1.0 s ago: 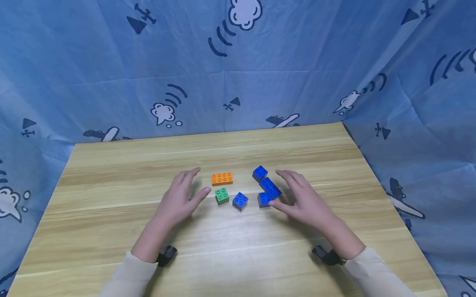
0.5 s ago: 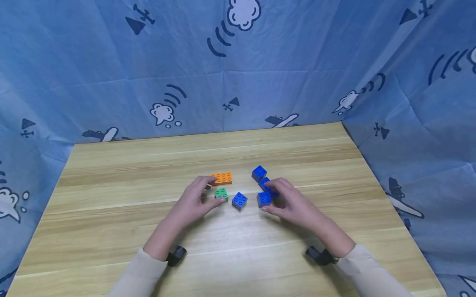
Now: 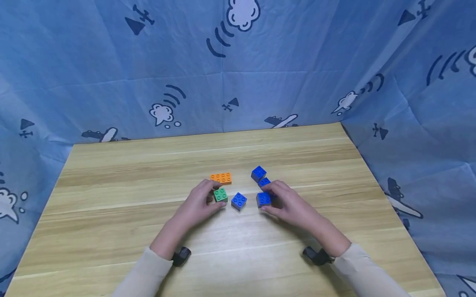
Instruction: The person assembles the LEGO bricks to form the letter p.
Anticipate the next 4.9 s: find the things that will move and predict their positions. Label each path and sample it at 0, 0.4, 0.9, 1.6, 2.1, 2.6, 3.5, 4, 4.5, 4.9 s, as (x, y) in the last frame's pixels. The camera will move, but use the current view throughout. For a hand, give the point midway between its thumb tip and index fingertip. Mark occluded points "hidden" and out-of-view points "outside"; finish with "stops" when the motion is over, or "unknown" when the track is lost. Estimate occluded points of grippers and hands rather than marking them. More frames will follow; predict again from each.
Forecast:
blue square brick: (263, 199) (263, 200) (263, 199) (259, 193) (250, 189) (241, 184) (228, 187) (224, 189) (221, 191) (220, 192)
right hand: (269, 199) (269, 199) (268, 200) (263, 193) (254, 189) (246, 185) (233, 188) (229, 189) (227, 191) (225, 192)

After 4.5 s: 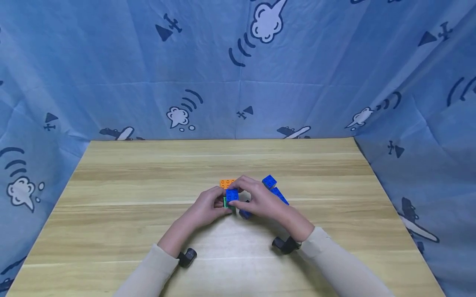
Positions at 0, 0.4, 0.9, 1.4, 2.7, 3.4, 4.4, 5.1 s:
right hand: (237, 197) (236, 198) (235, 199) (235, 199) (235, 199) (235, 199) (244, 181) (241, 186)

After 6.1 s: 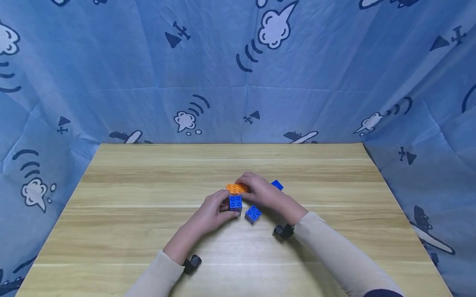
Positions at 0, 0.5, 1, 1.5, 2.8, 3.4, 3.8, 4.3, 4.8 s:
orange rectangular brick: (237, 189) (241, 188) (245, 187) (245, 187) (242, 198) stops
right hand: (245, 189) (249, 190) (253, 188) (254, 188) (249, 201) stops

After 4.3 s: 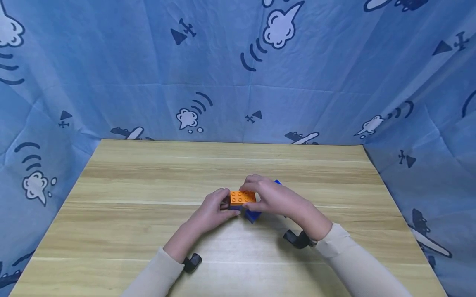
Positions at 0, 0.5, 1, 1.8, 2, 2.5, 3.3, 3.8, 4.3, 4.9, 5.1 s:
blue square brick: (253, 216) (253, 216) (253, 216) (253, 216) (253, 216) (254, 214) (258, 212) (262, 195) (261, 183) (250, 181) (246, 184)
right hand: (249, 201) (248, 202) (248, 201) (258, 209) (259, 215) (258, 214) (264, 213) (267, 198) (266, 186) (257, 185) (253, 188)

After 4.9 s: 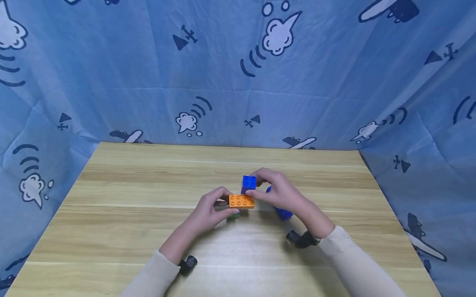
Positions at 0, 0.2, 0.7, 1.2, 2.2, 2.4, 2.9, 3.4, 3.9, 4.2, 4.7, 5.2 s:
blue square brick: (249, 184) (245, 187) (238, 192) (236, 194) stops
right hand: (255, 188) (251, 191) (245, 196) (244, 198) (243, 200) (243, 200) (242, 200) (243, 201) (243, 201) (245, 201) (283, 184) (284, 189)

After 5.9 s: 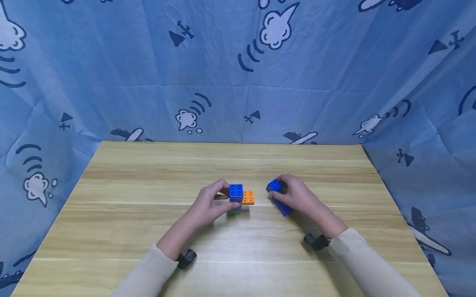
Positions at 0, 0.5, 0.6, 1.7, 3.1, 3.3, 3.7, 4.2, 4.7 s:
blue square brick: (274, 186) (275, 186) (275, 186) (270, 182) (256, 190) stops
right hand: (281, 187) (281, 185) (281, 185) (274, 183) (259, 193) stops

